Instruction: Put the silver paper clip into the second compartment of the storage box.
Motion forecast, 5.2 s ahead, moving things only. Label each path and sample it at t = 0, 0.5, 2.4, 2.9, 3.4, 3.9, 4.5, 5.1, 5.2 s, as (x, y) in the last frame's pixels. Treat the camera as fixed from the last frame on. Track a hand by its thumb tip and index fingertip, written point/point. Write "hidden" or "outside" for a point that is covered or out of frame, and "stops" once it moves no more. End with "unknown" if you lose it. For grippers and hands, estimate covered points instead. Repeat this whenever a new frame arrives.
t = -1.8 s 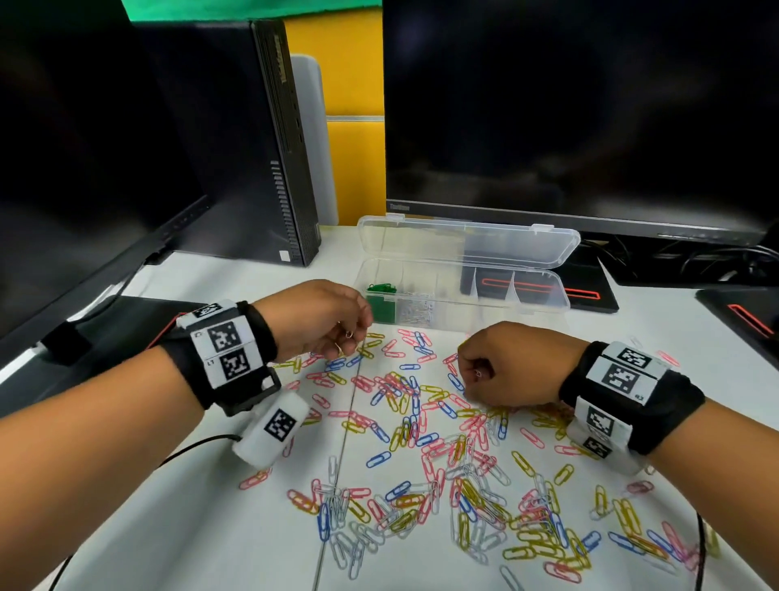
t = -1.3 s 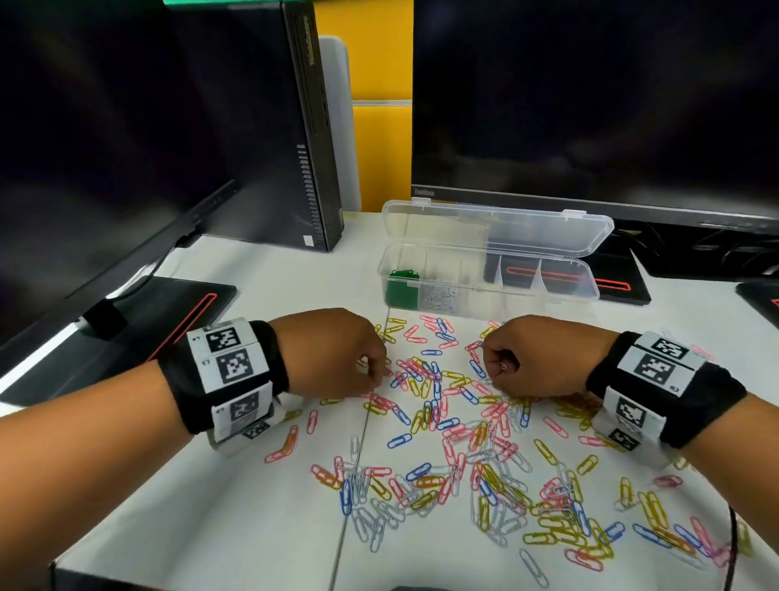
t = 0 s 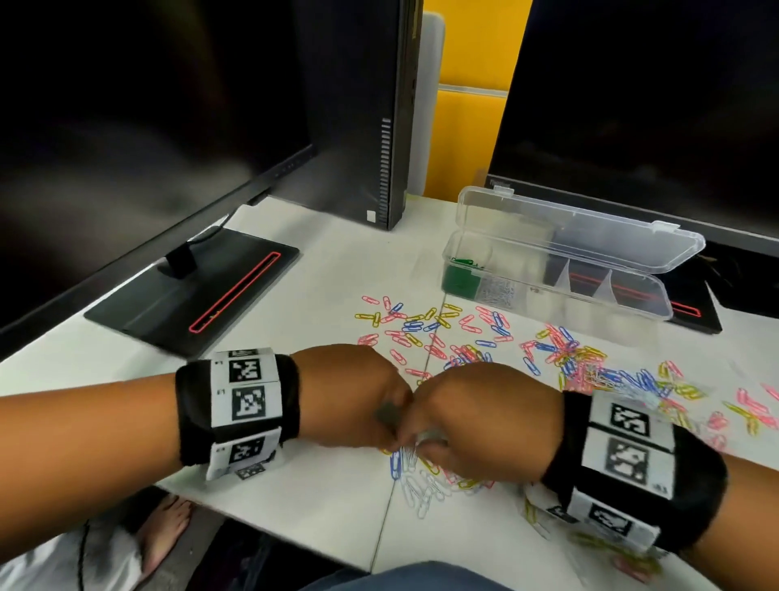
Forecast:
bunch of silver paper clips: (389, 414) (388, 381) hidden hidden hidden hidden hidden hidden hidden
blue paper clip: (396, 463) (396, 463) (396, 463) (396, 463) (396, 463) (396, 463) (396, 463) (396, 463) (413, 441)
left hand: (402, 440)/(389, 429) (383, 392)/(372, 390) (414, 428)/(417, 433) (516, 255)/(512, 253) (475, 338)/(490, 345) (397, 423)/(407, 414) (382, 405)/(383, 404) (415, 421)/(407, 410) (421, 431)/(407, 407)
right hand: (402, 428)/(376, 428) (420, 436)/(426, 440) (517, 241)/(498, 244) (587, 354)/(562, 355) (578, 384)/(574, 393) (577, 376)/(570, 378) (566, 407)/(555, 399) (552, 384)/(559, 394) (556, 378)/(563, 383)

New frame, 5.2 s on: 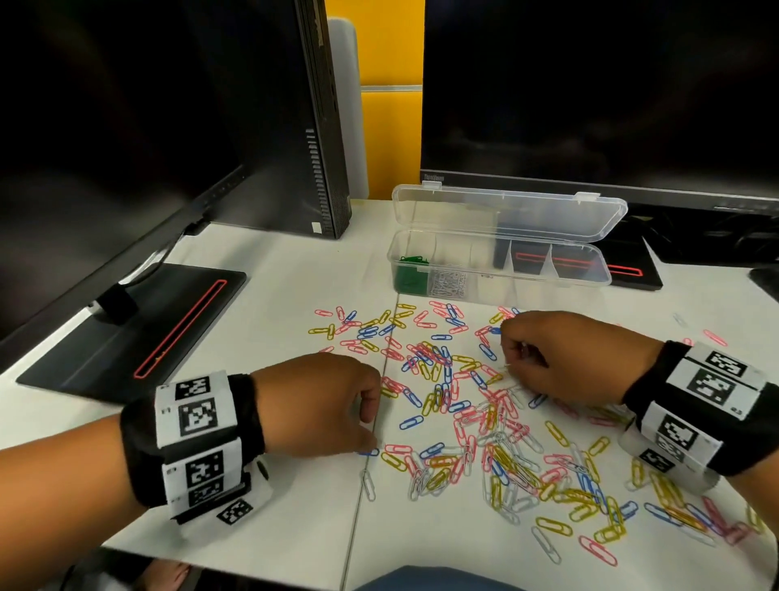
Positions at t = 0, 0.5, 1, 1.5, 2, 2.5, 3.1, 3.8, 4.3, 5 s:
bunch of silver paper clips: hidden hidden (525, 373) (531, 386) hidden hidden hidden (548, 384) (538, 359) hidden
left hand: (382, 438)/(365, 416) (349, 417)/(347, 409) (346, 401)/(334, 402) (353, 397)/(347, 398) (354, 397)/(360, 386) (384, 385)/(346, 403) (388, 453)/(370, 459) (405, 505)/(413, 504) (437, 349)/(405, 356) (449, 314)/(451, 315)
right hand: (509, 361)/(515, 365) (519, 349)/(519, 377) (504, 395)/(515, 380) (519, 396)/(524, 396) (515, 347)/(510, 352) (518, 388)/(526, 390) (553, 366)/(555, 371) (543, 390)/(566, 391) (535, 364)/(553, 359) (514, 325)/(523, 330)

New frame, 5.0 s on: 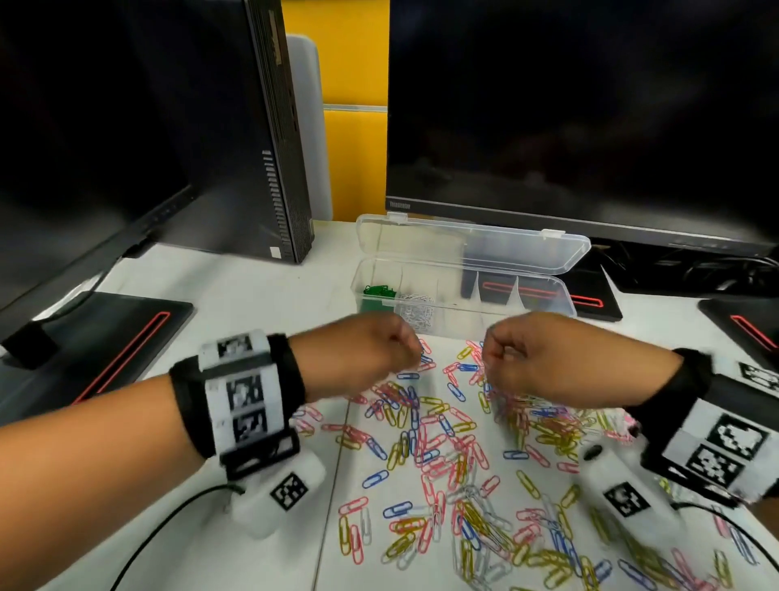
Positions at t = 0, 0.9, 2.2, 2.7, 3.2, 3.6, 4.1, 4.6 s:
bunch of silver paper clips: hidden hidden (459, 443) (463, 452) (467, 461) (470, 468) (471, 471) (504, 395)
bunch of silver paper clips: hidden hidden hidden (414, 448) (359, 470) (360, 492) hidden hidden
left hand: (416, 357)/(418, 358) (394, 494)/(378, 469) (429, 515)/(418, 490) (390, 459)/(402, 466) (365, 486)/(375, 494) (380, 521)/(372, 509) (374, 512)/(376, 503) (355, 449)/(345, 451)
right hand: (483, 371)/(493, 377) (459, 455)/(455, 451) (441, 456)/(434, 457) (458, 446)/(464, 443) (459, 462)/(464, 463) (444, 494)/(451, 476) (453, 484)/(449, 481) (479, 419)/(502, 427)

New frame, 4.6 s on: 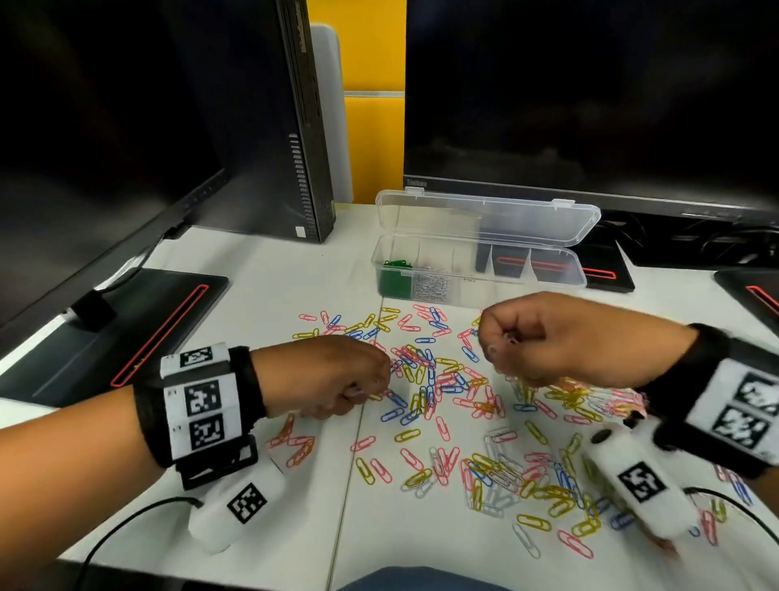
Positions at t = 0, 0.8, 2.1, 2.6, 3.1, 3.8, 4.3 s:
bunch of silver paper clips: (511, 340) hidden (455, 422) (456, 422) hidden hidden hidden
left hand: (377, 389)/(369, 391) (397, 391)/(395, 390) (413, 440)/(393, 432) (428, 477)/(425, 466) (407, 463)/(400, 459) (427, 239)/(421, 247) (433, 250)/(450, 238)
right hand: (488, 364)/(509, 366) (490, 434)/(468, 437) (441, 428)/(446, 430) (439, 431)/(441, 429) (446, 378)/(451, 384) (450, 235)/(434, 232) (453, 356)/(408, 347)

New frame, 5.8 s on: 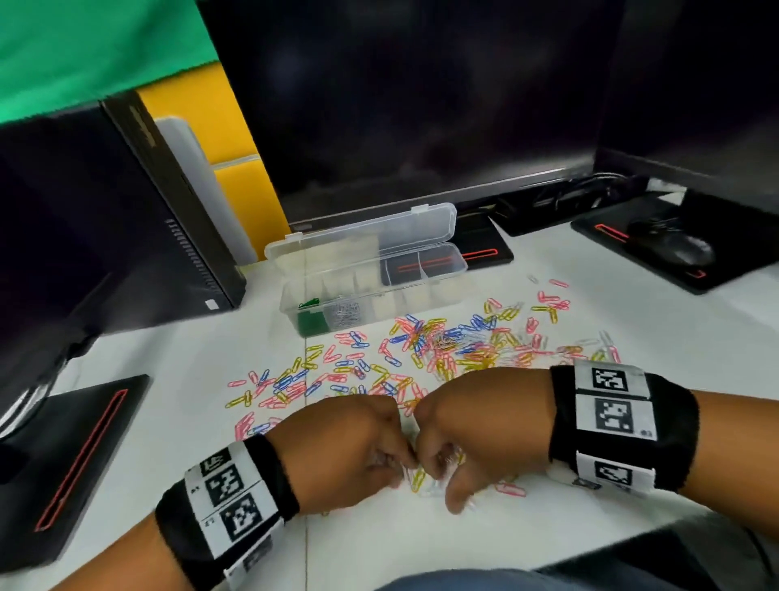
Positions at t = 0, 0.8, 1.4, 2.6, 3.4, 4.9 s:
bunch of silver paper clips: hidden (484, 382) (446, 427) (448, 439) hidden (486, 354)
left hand: (405, 474)/(423, 467) (384, 441)/(408, 451) (399, 464)/(426, 466) (398, 443)/(408, 424) (425, 407)/(406, 413) (466, 475)/(473, 471)
right hand: (442, 500)/(435, 476) (475, 373)/(452, 372) (428, 446)/(422, 429) (430, 467)/(440, 456) (438, 435)/(457, 419) (492, 374)/(473, 365)

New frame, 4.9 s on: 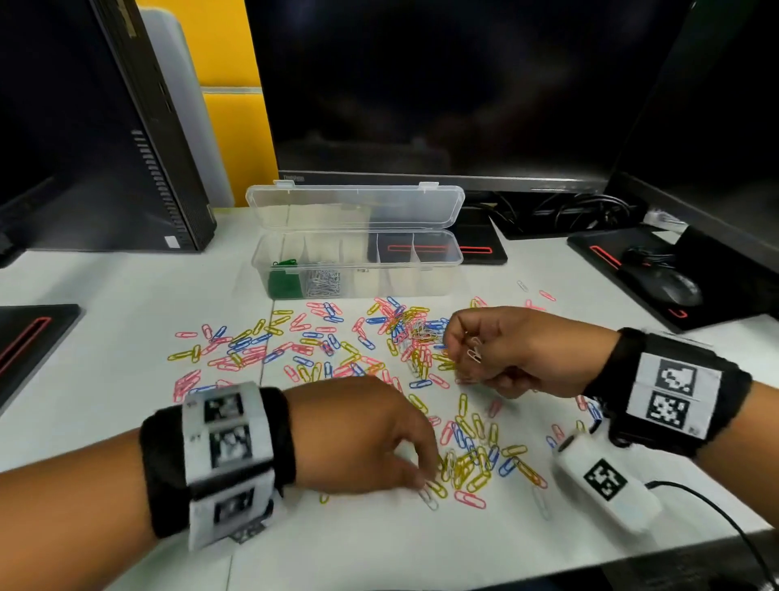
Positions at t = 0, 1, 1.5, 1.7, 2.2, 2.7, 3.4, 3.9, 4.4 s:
bunch of silver paper clips: (473, 353) (392, 270) (317, 234) hidden hidden hidden hidden hidden hidden
left hand: (429, 477)/(435, 474) (310, 231)/(321, 235) (309, 186)/(321, 213) (310, 188)/(323, 217) (429, 438)/(468, 449) (448, 437)/(450, 435) (428, 402)/(429, 401) (438, 394)/(484, 394) (443, 403)/(471, 394)
right hand: (475, 376)/(456, 363) (371, 258)/(370, 249) (311, 201)/(309, 211) (322, 208)/(313, 216) (501, 403)/(486, 418) (494, 440)/(476, 435) (488, 416)/(474, 405) (507, 365)/(476, 366) (504, 390)/(503, 394)

